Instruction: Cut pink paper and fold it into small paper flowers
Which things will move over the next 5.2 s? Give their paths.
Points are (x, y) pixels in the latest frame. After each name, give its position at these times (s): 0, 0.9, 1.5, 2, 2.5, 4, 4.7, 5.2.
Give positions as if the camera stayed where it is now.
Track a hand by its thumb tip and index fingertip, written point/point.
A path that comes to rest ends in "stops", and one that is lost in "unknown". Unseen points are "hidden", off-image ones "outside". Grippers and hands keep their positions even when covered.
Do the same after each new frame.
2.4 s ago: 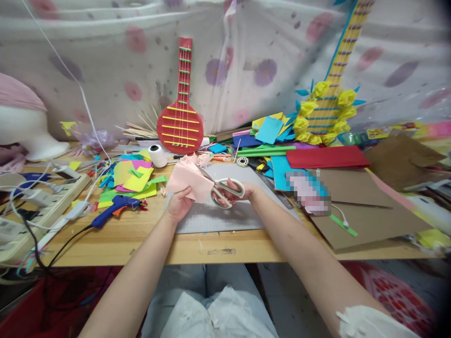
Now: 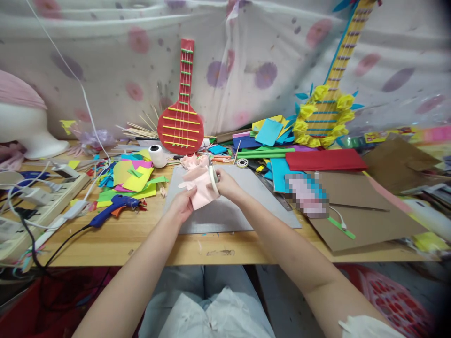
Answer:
white-handled scissors: (213, 178) (216, 195) (215, 197) (216, 197) (217, 197) (217, 189) stops
folded pink paper: (199, 187) (175, 180) (175, 180) (173, 177) (173, 178) (182, 178) (180, 179) (185, 182)
left hand: (198, 187)/(199, 182) (174, 183)/(178, 176) (173, 183)/(176, 176) (171, 181)/(173, 173) (172, 182)/(175, 174) (179, 183)/(179, 175) (178, 184)/(176, 176) (183, 187)/(182, 178)
right hand: (206, 186)/(211, 177) (224, 190)/(214, 212) (222, 192)/(214, 213) (222, 192)/(214, 212) (225, 194)/(215, 211) (230, 175)/(214, 205) (224, 181)/(217, 202) (222, 180)/(213, 205)

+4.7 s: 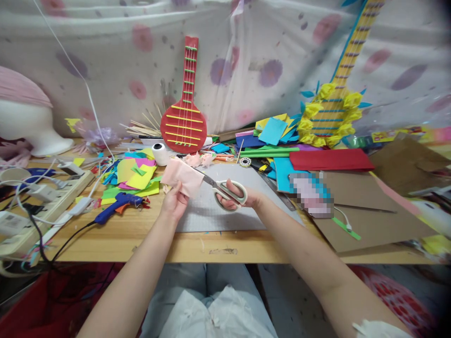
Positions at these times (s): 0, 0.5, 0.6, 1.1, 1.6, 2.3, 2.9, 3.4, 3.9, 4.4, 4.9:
white-handled scissors: (221, 189) (218, 189) (218, 189) (215, 188) (217, 190) (218, 191) (228, 178) (229, 176) (213, 172) hidden hidden
folded pink paper: (183, 177) (188, 180) (188, 180) (190, 180) (191, 182) (198, 189) (189, 184) (194, 192) (199, 195) (199, 185) (199, 177)
left hand: (181, 182)/(179, 174) (186, 185)/(185, 177) (185, 185)/(184, 176) (188, 186)/(187, 180) (188, 187)/(189, 178) (196, 191)/(196, 186) (185, 186)/(188, 179) (190, 190)/(192, 185) (199, 188)/(201, 185) (177, 162)/(188, 165) (199, 180)/(197, 173)
right hand: (227, 180)/(220, 200) (225, 179)/(215, 203) (226, 181)/(217, 202) (223, 180)/(212, 200) (223, 183)/(214, 201) (225, 187)/(220, 205) (231, 173)/(226, 185) (220, 179)/(223, 182) (205, 181)/(208, 173) unknown

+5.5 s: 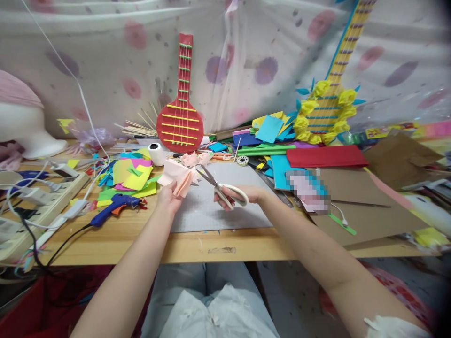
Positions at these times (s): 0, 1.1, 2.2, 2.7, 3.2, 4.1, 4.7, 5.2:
folded pink paper: (178, 177) (173, 178) (174, 174) (175, 174) (179, 174) (186, 171) (181, 170) (186, 172)
left hand: (177, 180)/(179, 174) (174, 180)/(174, 173) (175, 178)/(168, 172) (176, 178)/(171, 169) (180, 179)/(175, 171) (187, 175)/(168, 166) (191, 181)/(180, 170) (197, 185)/(185, 172)
right hand: (221, 187)/(216, 202) (215, 187)/(212, 210) (223, 181)/(217, 215) (224, 180)/(217, 214) (227, 180)/(221, 211) (231, 184)/(219, 210) (229, 179)/(222, 212) (232, 176)/(217, 208)

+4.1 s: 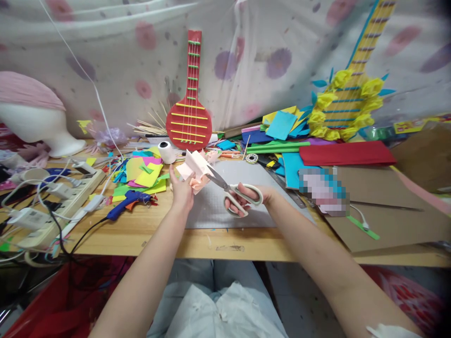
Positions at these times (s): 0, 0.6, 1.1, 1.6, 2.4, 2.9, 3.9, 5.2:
white-handled scissors: (232, 191) (235, 190) (234, 187) (229, 187) (225, 186) (225, 185) (224, 184) (223, 188)
folded pink paper: (195, 169) (190, 168) (194, 170) (196, 172) (198, 176) (199, 179) (202, 182) (187, 174)
left hand: (195, 172)/(177, 163) (199, 179)/(189, 168) (205, 182)/(193, 169) (204, 183)/(193, 172) (207, 188)/(196, 177) (210, 191)/(200, 180) (210, 195)/(203, 184) (186, 183)/(182, 176)
right hand: (240, 182)/(227, 208) (238, 177)/(231, 210) (241, 174)/(226, 206) (239, 171)/(223, 200) (227, 172)/(222, 199) (226, 171)/(224, 198) (226, 169)/(222, 198) (228, 173)/(224, 210)

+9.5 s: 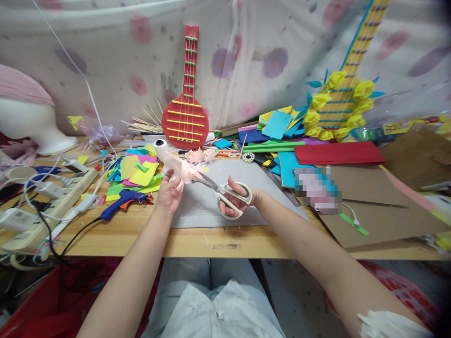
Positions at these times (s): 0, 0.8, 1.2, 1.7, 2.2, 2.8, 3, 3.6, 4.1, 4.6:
right hand: (227, 175)/(223, 214) (226, 175)/(223, 213) (226, 175)/(222, 213) (227, 174)/(216, 212) (229, 175)/(214, 215) (229, 174)/(215, 217) (228, 175)/(214, 218) (229, 178)/(218, 219) (229, 177)/(218, 218) (229, 174)/(213, 214)

